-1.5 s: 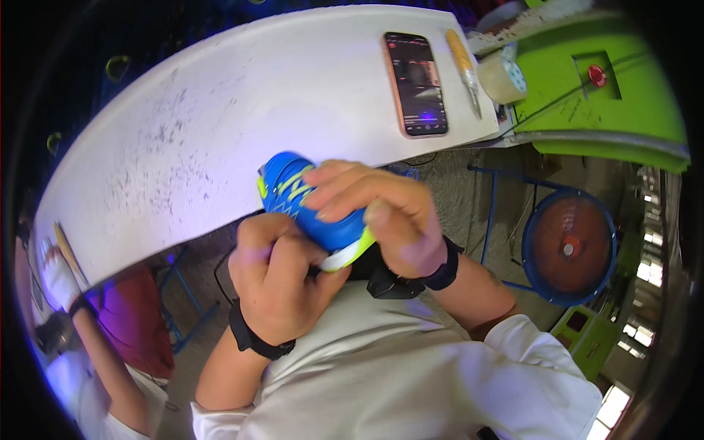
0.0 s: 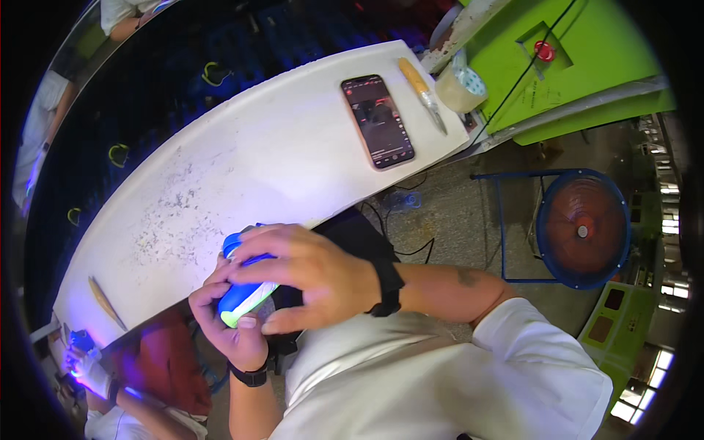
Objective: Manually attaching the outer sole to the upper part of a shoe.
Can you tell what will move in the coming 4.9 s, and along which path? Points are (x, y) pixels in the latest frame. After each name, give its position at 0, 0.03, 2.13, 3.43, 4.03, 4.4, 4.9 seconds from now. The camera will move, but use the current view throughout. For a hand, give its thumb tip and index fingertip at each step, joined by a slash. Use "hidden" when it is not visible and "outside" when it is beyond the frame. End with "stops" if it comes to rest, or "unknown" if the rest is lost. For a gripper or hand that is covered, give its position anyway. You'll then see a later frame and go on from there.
blue sneaker with white and lime sole: (248, 280) (248, 282) (238, 254) (221, 244) (254, 209) (243, 176) (239, 248)
left hand: (251, 318)/(222, 282) (254, 321)/(225, 283) (236, 283)/(200, 265) (245, 261)/(220, 235) (276, 236)/(238, 218) (255, 195)/(235, 178) (263, 325)/(202, 219)
right hand: (268, 330)/(238, 279) (280, 317)/(251, 271) (257, 274)/(264, 244) (231, 223)/(207, 191) (256, 231)/(214, 179) (205, 143)/(193, 138) (261, 286)/(224, 204)

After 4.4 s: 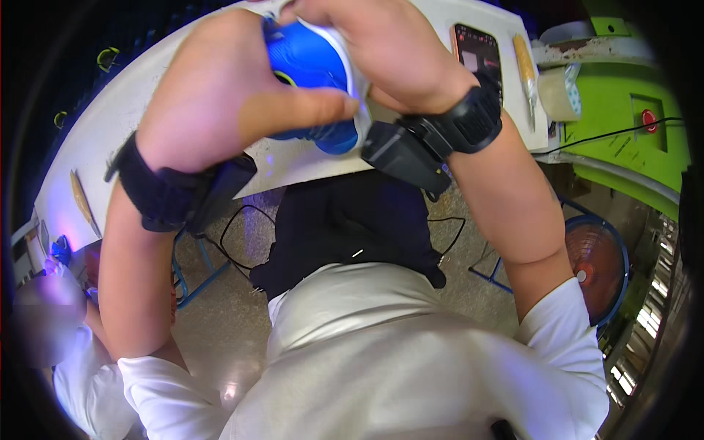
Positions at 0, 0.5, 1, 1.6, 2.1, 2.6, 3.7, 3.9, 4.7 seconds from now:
blue sneaker with white and lime sole: (313, 77) (283, 181) (253, 198) (345, 149) hidden hidden hidden hidden hidden
left hand: (319, 109)/(297, 77) (288, 299)/(234, 120) (251, 221)/(215, 192) (199, 160)/(200, 146) (224, 148)/(201, 140) (216, 143)/(200, 137) (66, 113)/(87, 133) (117, 151)/(117, 158) (153, 291)/(119, 315)
right hand: (280, 13)/(258, 6) (294, 239)/(287, 108) (290, 225)/(263, 153) (425, 161)/(390, 85) unknown

